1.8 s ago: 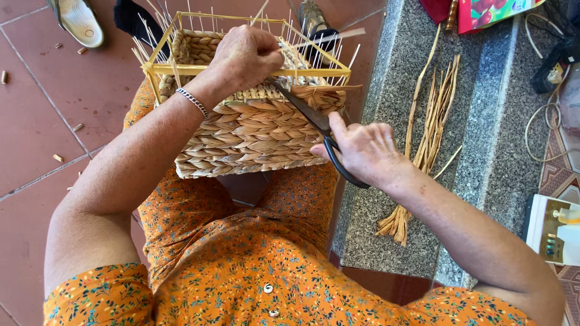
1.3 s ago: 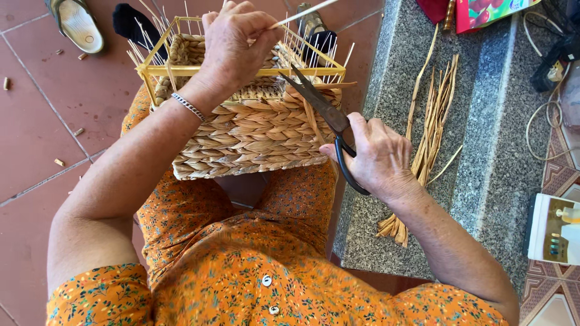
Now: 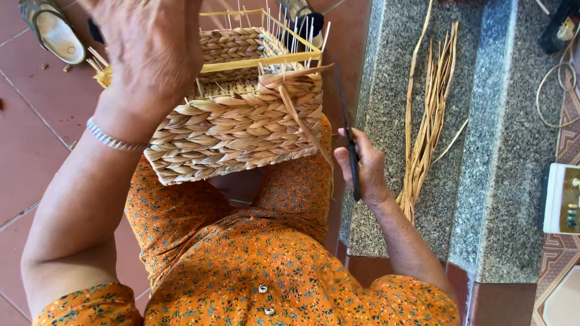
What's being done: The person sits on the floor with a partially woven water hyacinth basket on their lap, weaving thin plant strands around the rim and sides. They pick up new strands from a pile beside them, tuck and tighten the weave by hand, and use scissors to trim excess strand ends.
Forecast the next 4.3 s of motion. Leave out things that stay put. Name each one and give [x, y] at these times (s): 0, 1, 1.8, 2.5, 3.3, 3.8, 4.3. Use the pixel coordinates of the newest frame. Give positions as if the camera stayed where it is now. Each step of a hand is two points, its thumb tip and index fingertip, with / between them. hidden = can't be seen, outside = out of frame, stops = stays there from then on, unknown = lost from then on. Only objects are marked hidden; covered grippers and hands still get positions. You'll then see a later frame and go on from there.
woven water hyacinth basket: [231, 109] [231, 109] [243, 113] [236, 120] [234, 118] stops
black-handled scissors: [348, 136] [373, 146] [394, 162] [402, 166] [395, 161] stops
long water hyacinth strand: hidden hidden hidden hidden [430, 176] [342, 155] [330, 117]
left hand: [178, 8]/[187, 3] [145, 63]/[147, 62] [299, 58]/[300, 60] [287, 60]/[297, 53] unknown
right hand: [338, 150]/[345, 131] [364, 139]/[365, 146] [373, 161]/[387, 160] [379, 172]/[402, 163] [419, 186]/[424, 188] [341, 220]/[347, 215] [369, 181]/[372, 175]

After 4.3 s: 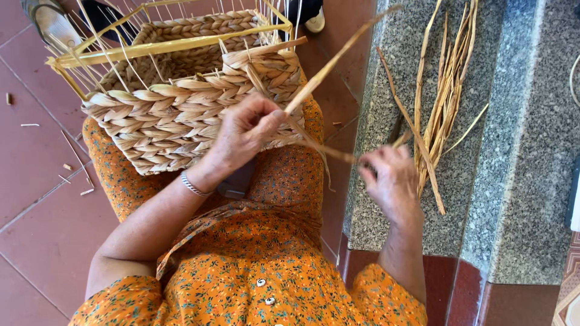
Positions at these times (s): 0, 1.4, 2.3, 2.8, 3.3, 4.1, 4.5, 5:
woven water hyacinth basket: [190, 100] [192, 89] [190, 86] [189, 86] [191, 86] stops
long water hyacinth strand: [304, 98] [282, 58] [326, 62] [303, 59] [292, 66] [294, 61] [303, 54] [324, 52]
left hand: [279, 116]/[282, 118] [240, 53]/[236, 31] [251, 43]/[243, 30] [254, 51]/[254, 39] [263, 72]/[264, 54] [266, 50]/[262, 44] [268, 49]/[277, 15] [280, 62]/[284, 52]
right hand: [356, 171]/[358, 164] [287, 60]/[299, 62] [267, 57]/[283, 49] [284, 95]/[290, 93] [298, 28]/[309, 26] [294, 49]/[318, 55] [297, 82]/[312, 64] [353, 49]/[356, 43]

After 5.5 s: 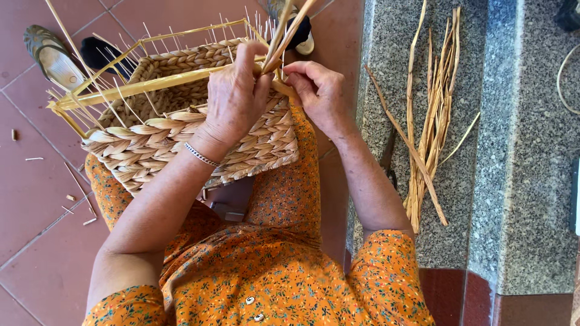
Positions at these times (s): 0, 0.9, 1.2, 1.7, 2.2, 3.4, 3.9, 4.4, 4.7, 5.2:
woven water hyacinth basket: [190, 118] [192, 113] [193, 120] [192, 118] [192, 121] [164, 124] [156, 117] [203, 125] [190, 125] [158, 101]
black-handled scissors: [388, 163] [388, 163] [388, 163] [388, 163] [388, 163] [388, 163] [388, 163] [386, 167] [386, 167] [369, 150]
long water hyacinth strand: [285, 41] [267, 37] [262, 58] [254, 56] [276, 54] [315, 96] [277, 85] stops
left hand: [266, 74]/[261, 62] [267, 94]/[265, 87] [246, 139]/[255, 119] [124, 168]/[127, 163] [122, 164]/[95, 147] [101, 136]/[73, 105] [84, 117]/[39, 93] [189, 142]/[186, 131] [191, 136]/[190, 135] [208, 111]/[206, 111]
right hand: [290, 77]/[289, 67] [277, 65]/[290, 61] [298, 63]/[306, 58] [296, 53]/[291, 59] [311, 47]/[305, 58] [287, 106]/[280, 105] [305, 135]/[305, 137] [369, 187]/[381, 184] [375, 179]/[390, 171] [379, 162]/[361, 148]

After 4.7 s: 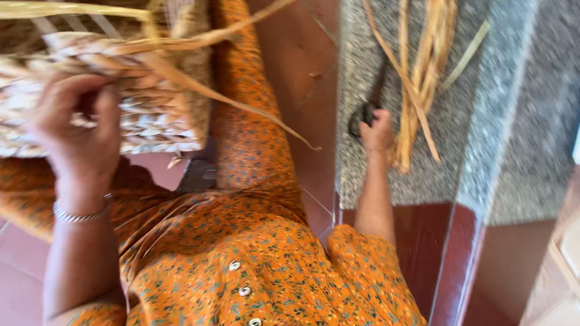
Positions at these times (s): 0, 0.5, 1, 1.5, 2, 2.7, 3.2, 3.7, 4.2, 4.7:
woven water hyacinth basket: [104, 77] [31, 47] [27, 45] [26, 43] [29, 41] [29, 38] [25, 34] [31, 39] [39, 37] [45, 41]
black-handled scissors: [372, 104] [344, 88] [200, 83] [172, 55] [150, 50] [108, 29] [83, 24] [94, 26] [44, 6] [54, 11]
left hand: [106, 92]/[104, 91] [115, 56]/[115, 54] [111, 46]/[119, 50] [117, 49]/[123, 51] [115, 49]/[122, 51] [119, 47]/[124, 52] [122, 69]/[123, 67] [109, 37]/[107, 40] [118, 41]/[117, 51] [120, 44]/[120, 53]
right hand: [360, 119]/[377, 108] [360, 102]/[341, 85] [259, 95]/[238, 96] [240, 68]/[225, 77] [228, 71]/[217, 77] [210, 45]/[206, 72] [213, 50]/[203, 66] [250, 44]/[228, 70] [221, 50]/[207, 66] [212, 58]/[209, 72]

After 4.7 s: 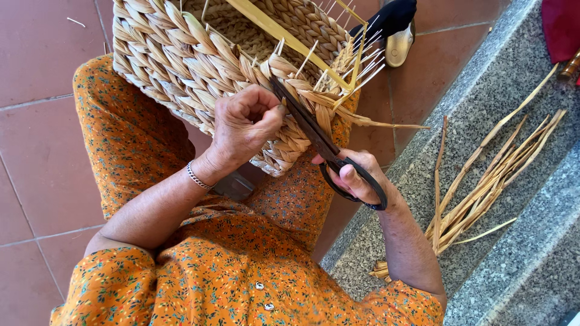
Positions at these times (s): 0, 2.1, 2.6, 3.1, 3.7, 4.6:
woven water hyacinth basket: [231, 72] hidden [259, 119] [238, 105] [236, 92] [231, 90]
black-handled scissors: [330, 156] [374, 252] [381, 243] stops
brownish water hyacinth strand: [437, 186] [437, 186] [472, 302] [419, 225] [396, 148] [402, 174]
right hand: [345, 174]/[318, 159] [376, 256]/[385, 257] [471, 325]/[467, 324] [425, 188]/[439, 178] [332, 133]/[338, 126] [351, 129]/[352, 121]

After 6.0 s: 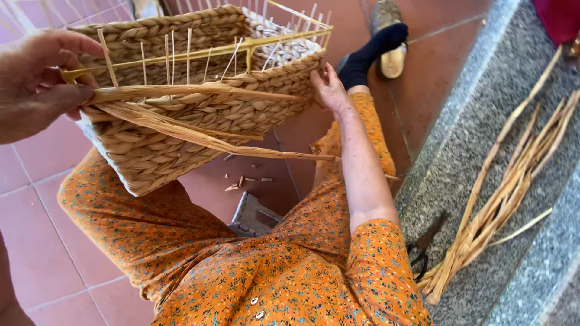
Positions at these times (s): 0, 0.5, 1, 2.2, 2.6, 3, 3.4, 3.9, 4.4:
woven water hyacinth basket: [199, 95] [252, 97] [236, 98] [233, 95] [232, 94] [224, 93] [219, 89] [231, 94] [237, 92]
brownish water hyacinth strand: [213, 91] [231, 89] [222, 89] [253, 90] [277, 105] [247, 98] [234, 103] [252, 112] [274, 84]
left hand: [86, 90]/[97, 48] [122, 104]/[123, 72] [151, 111]/[134, 73] [166, 123]/[159, 119] [145, 101]/[139, 91] [171, 134]/[141, 103] [171, 136]/[152, 113] [162, 124]/[166, 112] [165, 120]/[160, 110]
right hand: [307, 66]/[326, 57] [370, 49]/[383, 45] [312, 56]/[314, 39] [193, 113]/[204, 99] [205, 115]/[216, 108] [195, 119]/[186, 105] [178, 127]/[173, 109] [204, 144]/[207, 129] [207, 105]/[213, 98]

